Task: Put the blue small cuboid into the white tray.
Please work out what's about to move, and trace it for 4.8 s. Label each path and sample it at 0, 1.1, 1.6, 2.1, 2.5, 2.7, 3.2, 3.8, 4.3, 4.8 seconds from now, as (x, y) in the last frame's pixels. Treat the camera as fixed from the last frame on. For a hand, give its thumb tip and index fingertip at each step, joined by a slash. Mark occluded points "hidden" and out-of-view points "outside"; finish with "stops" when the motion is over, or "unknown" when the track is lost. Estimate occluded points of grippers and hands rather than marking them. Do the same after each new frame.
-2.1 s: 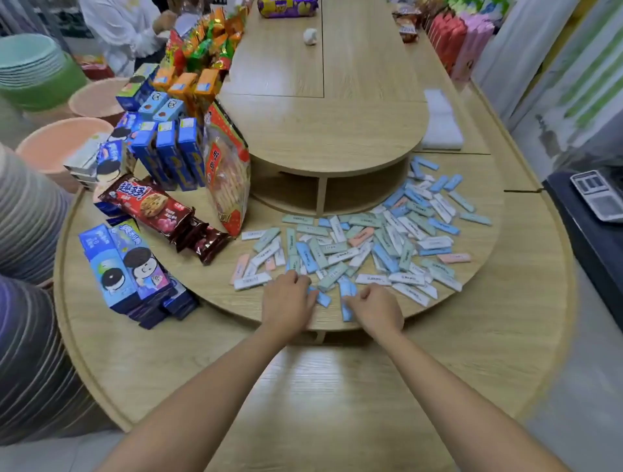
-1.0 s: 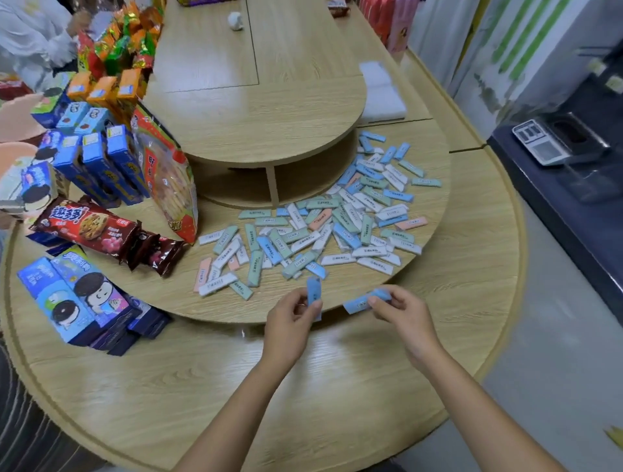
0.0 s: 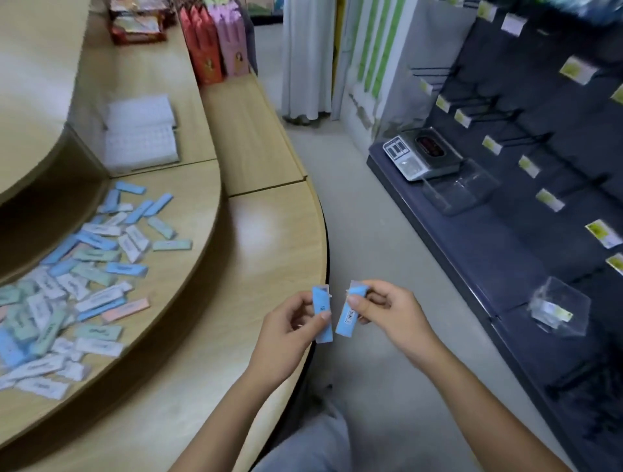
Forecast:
small blue cuboid: (322, 312) (235, 125) (144, 115) (96, 133) (97, 135) (97, 134) (98, 136) (110, 135) stops
small blue cuboid: (350, 309) (260, 115) (158, 97) (100, 127) (104, 137) (106, 139) (111, 145) (125, 147) (125, 146) (121, 143)
left hand: (329, 304)/(330, 292) (243, 120)/(236, 115) (139, 112)/(132, 107) (100, 131)/(93, 134) (98, 134)/(93, 141) (96, 135)/(88, 138) (96, 139)/(90, 136) (107, 135)/(102, 137) (106, 137)/(103, 138) (110, 139)/(108, 140)
right hand: (349, 292)/(346, 285) (256, 109)/(255, 111) (152, 92)/(149, 90) (102, 123)/(97, 125) (107, 133)/(99, 136) (107, 135)/(101, 137) (113, 141)/(105, 141) (126, 143)/(118, 144) (126, 143)/(119, 145) (122, 140)/(115, 139)

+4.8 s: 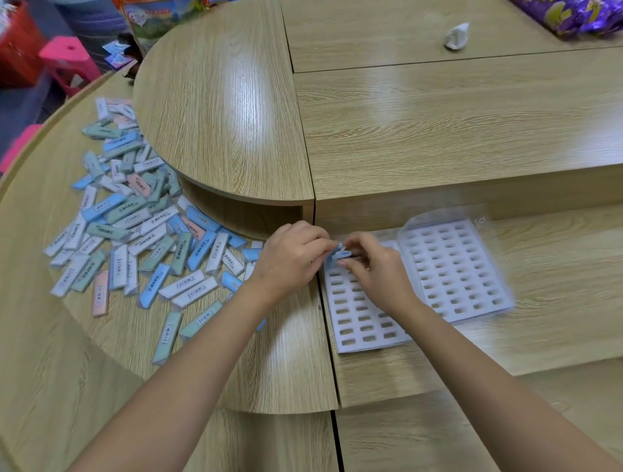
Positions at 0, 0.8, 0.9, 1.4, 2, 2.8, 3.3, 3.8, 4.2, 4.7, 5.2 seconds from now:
small blue cuboid: (232, 282) (232, 282) (232, 282) (243, 288) (261, 291) (329, 268) (334, 263) (333, 262) (338, 262) stops
small blue cuboid: (238, 306) (238, 306) (238, 306) (243, 307) (320, 294) (360, 273) (348, 267) (337, 273) stops
small blue cuboid: (252, 254) (252, 254) (252, 254) (252, 254) (252, 254) (252, 254) (252, 254) (252, 254) (252, 254) (266, 250) (233, 273)
left hand: (329, 245)/(333, 241) (221, 318)/(225, 307) (205, 305)/(209, 293) (238, 274)/(217, 274) (259, 286)/(241, 290) (323, 271)/(330, 259) (335, 267)/(334, 262) (326, 267)/(333, 254) (249, 264)/(253, 257) (266, 246)/(258, 232) (234, 272)/(231, 258)
right hand: (342, 258)/(342, 249) (309, 305)/(306, 302) (281, 314)/(283, 308) (242, 313)/(258, 300) (318, 296)/(321, 294) (368, 274)/(364, 267) (353, 272)/(348, 272) (342, 276)/(340, 269) (340, 277)/(348, 267) (287, 260)/(297, 259) (280, 266)/(291, 258)

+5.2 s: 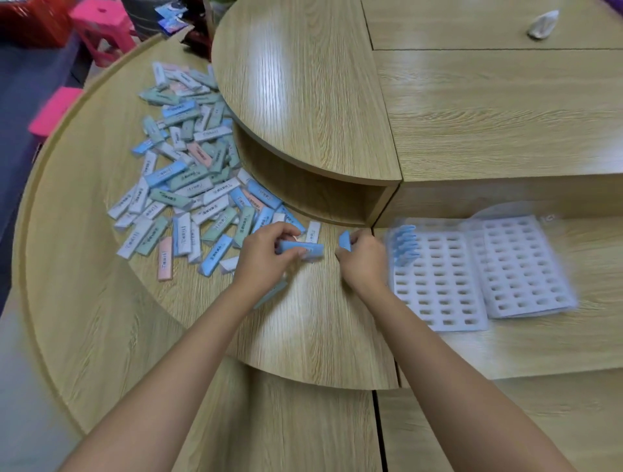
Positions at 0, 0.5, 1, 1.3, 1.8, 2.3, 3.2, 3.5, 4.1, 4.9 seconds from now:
small blue cuboid: (300, 249) (369, 264) (418, 256) (414, 256) (414, 260) (413, 262) stops
small blue cuboid: (345, 242) (423, 268) (432, 266) (424, 265) (419, 272) (419, 273) (414, 275) stops
small blue cuboid: (262, 220) (262, 220) (262, 220) (262, 220) (262, 220) (262, 220) (262, 220) (262, 220) (262, 230) (316, 270)
small blue cuboid: (292, 220) (292, 220) (292, 220) (292, 220) (292, 220) (292, 220) (292, 220) (292, 220) (291, 219) (379, 283)
left hand: (301, 249)/(299, 234) (369, 258)/(374, 246) (418, 260)/(421, 249) (411, 261)/(413, 249) (414, 262)/(413, 250) (409, 263)/(401, 263) (293, 287)/(300, 279) (253, 226)/(248, 212) (256, 234)/(254, 227) (310, 266)/(316, 256)
right hand: (341, 247)/(351, 240) (418, 268)/(426, 256) (442, 264)/(437, 258) (431, 267)/(426, 262) (423, 274)/(416, 272) (423, 275)/(417, 272) (387, 269)/(384, 266) (304, 245)/(303, 242) (291, 225)/(303, 218) (381, 275)/(384, 273)

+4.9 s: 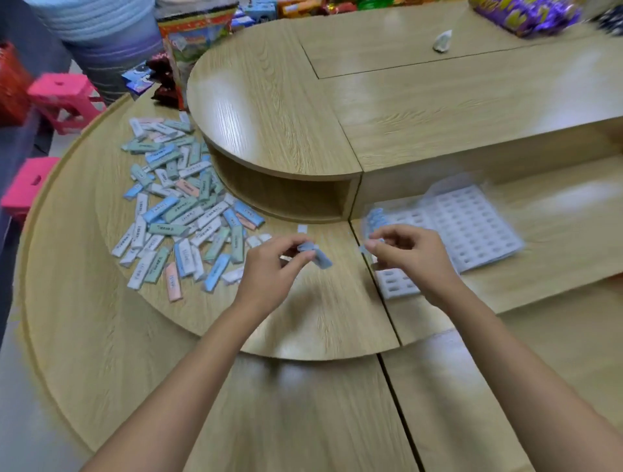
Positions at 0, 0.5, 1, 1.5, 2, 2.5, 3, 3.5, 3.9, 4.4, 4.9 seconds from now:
small blue cuboid: (315, 255) (392, 257) (396, 253) (392, 256) (393, 253) (397, 257) stops
small blue cuboid: (368, 253) (425, 267) (410, 262) (405, 261) (399, 261) stops
small blue cuboid: (216, 272) (216, 272) (216, 272) (216, 272) (216, 272) (216, 272) (216, 272) (226, 261) (215, 267) (201, 257) (375, 307)
small blue cuboid: (248, 213) (248, 213) (248, 213) (248, 213) (248, 213) (248, 213) (248, 213) (246, 211) (251, 210) (246, 225) (441, 290)
left hand: (310, 251)/(313, 242) (396, 259)/(395, 250) (396, 257)/(395, 249) (395, 257)/(397, 251) (391, 256)/(398, 248) (351, 277)/(364, 273) (219, 300)/(224, 287) (224, 287)/(221, 274) (208, 269)/(208, 244) (209, 259)/(196, 235) (380, 293)/(384, 289)
right hand: (368, 246)/(370, 244) (433, 254)/(429, 261) (415, 253)/(412, 259) (407, 254)/(408, 261) (400, 257)/(403, 263) (405, 252)/(416, 258) (308, 269)/(307, 273) (250, 211)/(251, 209) (247, 215)/(257, 209) (244, 221)/(246, 218) (436, 288)/(443, 278)

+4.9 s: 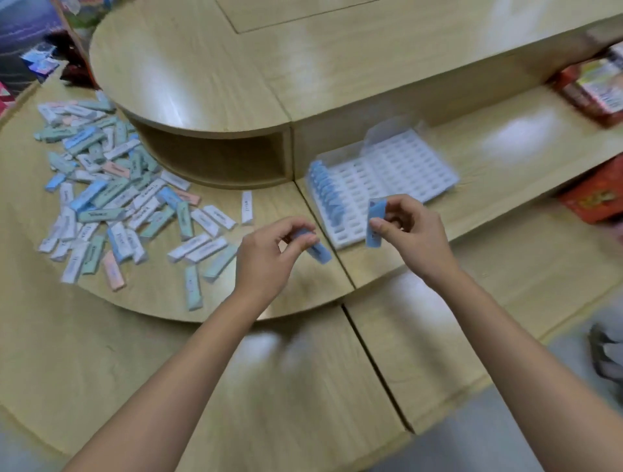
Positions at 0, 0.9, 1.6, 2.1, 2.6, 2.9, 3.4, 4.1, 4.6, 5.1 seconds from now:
small blue cuboid: (313, 246) (348, 212) (351, 214) (351, 219) stops
small blue cuboid: (376, 222) (368, 214) (359, 220) (355, 227) stops
small blue cuboid: (56, 181) (56, 181) (56, 181) (56, 181) (56, 181) (56, 181) (56, 181) (56, 181) (58, 171) (71, 173)
small blue cuboid: (89, 194) (89, 194) (89, 194) (89, 194) (89, 194) (89, 194) (89, 194) (89, 194) (104, 185) (69, 171)
left hand: (317, 234)/(319, 228) (341, 217)/(345, 203) (350, 216)/(350, 212) (318, 227)/(326, 217) (137, 405)/(148, 391) outside outside (25, 174)/(47, 168) (54, 172)/(62, 161) (49, 178)/(56, 168)
right hand: (372, 222)/(376, 210) (362, 220)/(363, 213) (357, 227)/(351, 221) (361, 231)/(363, 217) (203, 355)/(202, 354) (49, 430)/(52, 427) (34, 410)/(33, 412) (70, 191)/(73, 189) (95, 186)/(111, 191) (60, 172)/(72, 175)

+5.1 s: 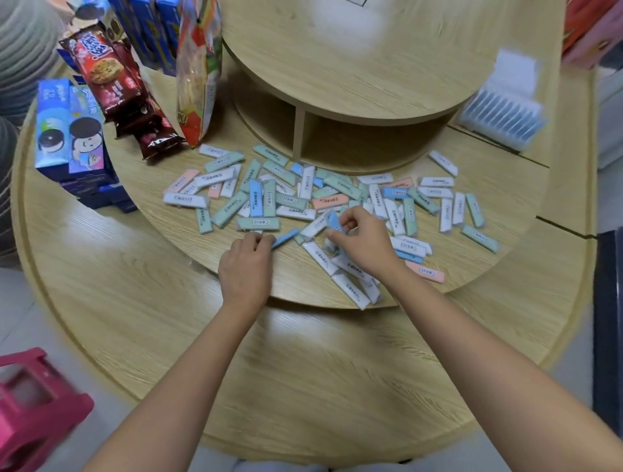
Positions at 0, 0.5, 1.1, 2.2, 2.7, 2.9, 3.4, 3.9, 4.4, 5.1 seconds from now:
small blue cuboid: (284, 238) (289, 258) (556, 366) outside (535, 39) (508, 43) (492, 49) (501, 50) (516, 48) (538, 44)
small blue cuboid: (334, 223) (357, 249) (600, 401) outside (562, 38) (532, 34) (507, 44) (508, 56) (517, 63) (539, 50)
left hand: (263, 259)/(266, 244) (295, 253)/(291, 237) (573, 368)/(596, 356) outside (535, 32)/(531, 28) (508, 41)/(504, 35) (494, 48)/(489, 44) (504, 48)/(498, 48) (509, 56)/(499, 63) (565, 121)/(571, 111)
right hand: (328, 229)/(338, 225) (349, 261)/(362, 250) (602, 398)/(597, 396) outside (555, 37)/(553, 36) (527, 35)/(523, 36) (501, 46)/(498, 47) (503, 59)/(498, 62) (509, 67)/(506, 68) (544, 72)/(540, 80)

